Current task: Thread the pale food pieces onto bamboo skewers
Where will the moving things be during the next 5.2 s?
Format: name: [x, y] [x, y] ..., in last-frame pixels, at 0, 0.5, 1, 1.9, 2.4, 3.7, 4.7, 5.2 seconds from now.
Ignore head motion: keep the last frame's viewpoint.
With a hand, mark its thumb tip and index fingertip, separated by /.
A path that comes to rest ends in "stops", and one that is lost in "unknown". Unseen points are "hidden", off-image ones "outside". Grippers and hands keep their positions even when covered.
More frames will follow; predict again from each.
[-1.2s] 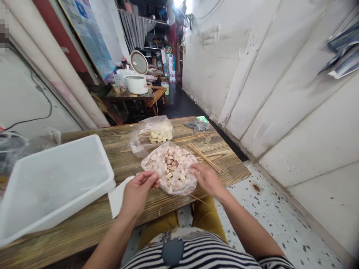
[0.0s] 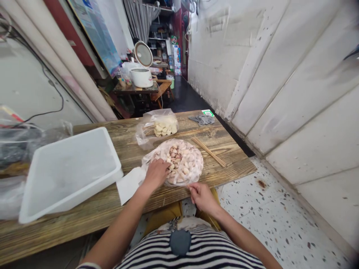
single bamboo skewer: [186, 187] [189, 187] [188, 183] [184, 180] stops
left hand: [167, 170]/[170, 166] [170, 170]/[173, 167] [171, 156]/[170, 154] [169, 163]/[171, 157] [175, 163]/[172, 159] [171, 160]/[172, 157] stops
right hand: [189, 188]/[186, 195] [195, 192]/[189, 192] [196, 191]/[190, 191] [189, 187]/[182, 185] [191, 186]/[185, 185] [191, 188]/[184, 186] [191, 190]/[183, 191] [191, 190]/[184, 192]

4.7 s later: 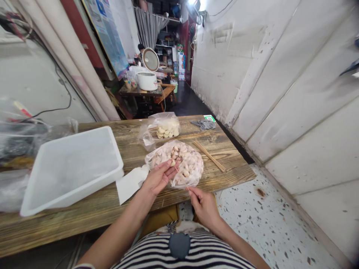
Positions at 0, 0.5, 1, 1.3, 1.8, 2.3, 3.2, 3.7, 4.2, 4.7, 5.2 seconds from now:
single bamboo skewer: [183, 182] [185, 181] [184, 183] [184, 183] [182, 184] [184, 202] [186, 185] [186, 183] [187, 183] [191, 183] [196, 182]
pale garlic clove: [173, 163] [174, 163] [176, 166] [175, 166] [173, 167] [169, 193] [176, 167] [175, 166] [176, 166] [190, 179] [197, 179]
left hand: [171, 163]/[172, 161] [172, 164]/[173, 162] [174, 168]/[175, 164] [173, 167]/[174, 165] [172, 168]/[173, 165] [171, 201]/[174, 200] [175, 165]/[177, 164] [173, 165]/[175, 164] [177, 166]/[179, 166] [193, 180]/[196, 180] [170, 165]/[170, 162]
right hand: [191, 192]/[183, 193] [191, 192]/[184, 194] [193, 192]/[187, 199] [189, 192]/[184, 197] [189, 191]/[184, 197] [197, 210]/[194, 219] [195, 196]/[190, 203] [194, 194]/[189, 202] [196, 196]/[190, 203] [194, 189]/[191, 196] [201, 186]/[196, 189]

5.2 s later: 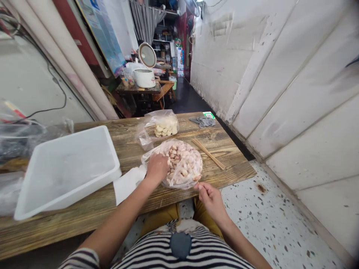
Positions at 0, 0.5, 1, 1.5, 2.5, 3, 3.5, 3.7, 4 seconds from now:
single bamboo skewer: [195, 181] [188, 183] [185, 182] [185, 182] [186, 183] stops
pale garlic clove: [196, 179] [188, 181] [185, 182] [185, 183] [187, 185] stops
pale garlic clove: hidden [172, 160] [173, 161] [173, 160] [174, 165] [175, 165] stops
left hand: [168, 163]/[168, 161] [177, 163]/[177, 158] [172, 163]/[175, 165] [173, 165]/[175, 160] [172, 166]/[171, 168] [173, 166]/[172, 168] [173, 166]/[174, 169] [176, 167]/[176, 171] [175, 166]/[177, 170]
right hand: [199, 185]/[194, 189] [192, 190]/[187, 194] [190, 190]/[184, 194] [190, 191]/[184, 195] [192, 194]/[187, 199] stops

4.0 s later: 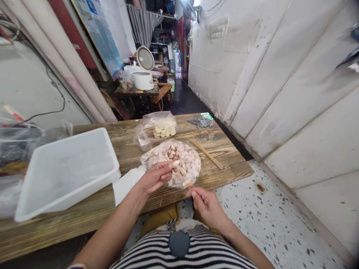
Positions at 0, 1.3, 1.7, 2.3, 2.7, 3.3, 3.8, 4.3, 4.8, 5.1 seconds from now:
single bamboo skewer: [186, 182] [189, 182] [200, 175] [197, 179] [196, 179] [195, 179] [185, 182] stops
pale garlic clove: [187, 184] [187, 179] [200, 174] [197, 177] [196, 178] [195, 179] [185, 181] stops
pale garlic clove: [176, 164] [184, 173] [198, 168] [195, 172] [195, 173] [194, 175] [183, 177] stops
pale garlic clove: hidden hidden hidden hidden hidden [167, 159] [170, 160] [174, 163] stops
left hand: [174, 166]/[176, 170] [181, 173]/[189, 168] [167, 165]/[170, 165] [168, 165]/[169, 162] [168, 165]/[170, 162] [170, 164]/[170, 159] [169, 162]/[170, 157] [174, 165]/[172, 161] [171, 162]/[174, 158] [172, 162]/[175, 160]
right hand: [192, 193]/[187, 199] [192, 188]/[189, 195] [203, 182]/[198, 186] [200, 186]/[196, 191] [200, 186]/[195, 191] [199, 187]/[195, 192] [190, 190]/[185, 195] stops

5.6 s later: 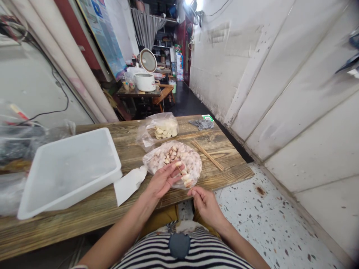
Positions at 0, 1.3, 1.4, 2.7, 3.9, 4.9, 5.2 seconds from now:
single bamboo skewer: [187, 182] [201, 175] [201, 175] [197, 182] [186, 179] stops
pale garlic clove: [188, 182] [201, 174] [201, 174] [198, 181] [187, 181] stops
pale garlic clove: [186, 178] [200, 169] [199, 169] [195, 176] [185, 176] stops
pale garlic clove: [178, 164] [198, 164] [198, 164] [193, 171] [183, 172] stops
right hand: [192, 192]/[189, 197] [204, 182]/[200, 187] [204, 182]/[200, 187] [200, 191]/[192, 194] [192, 190]/[187, 197] stops

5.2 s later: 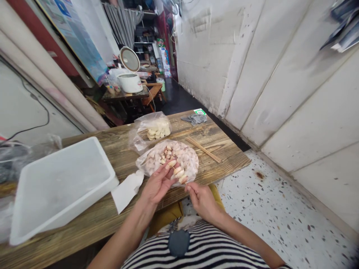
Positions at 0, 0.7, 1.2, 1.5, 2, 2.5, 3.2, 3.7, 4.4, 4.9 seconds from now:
single bamboo skewer: [182, 178] [179, 173] [179, 174] [178, 174] [179, 175] [179, 169] [179, 169] [176, 175] stops
pale garlic clove: [183, 179] [180, 172] [179, 174] [179, 174] [181, 177] [183, 171] [183, 174] [179, 179] stops
pale garlic clove: [179, 175] [177, 168] [176, 169] [176, 169] [177, 170] [177, 165] [177, 164] [174, 168] [176, 176] [176, 176]
pale garlic clove: [177, 170] [174, 164] [174, 165] [174, 165] [174, 165] [175, 160] [175, 159] [170, 164] [170, 166] [174, 171]
pale garlic clove: [172, 164] [172, 160] [171, 161] [171, 161] [172, 161] [173, 156] [173, 155] [168, 160] stops
left hand: [170, 167]/[171, 161] [172, 169]/[173, 163] [174, 170]/[178, 169] [175, 168]/[179, 169] [178, 169]/[181, 171] [180, 169]/[184, 169] [183, 173]/[187, 174] [174, 166]/[181, 167] [169, 164]/[176, 165] [168, 166]/[177, 164]
right hand: [189, 188]/[185, 195] [186, 181]/[182, 187] [184, 184]/[180, 188] [182, 183]/[178, 187] [184, 184]/[180, 191] [183, 179]/[179, 186] [185, 183]/[180, 190] [182, 187]/[178, 194] stops

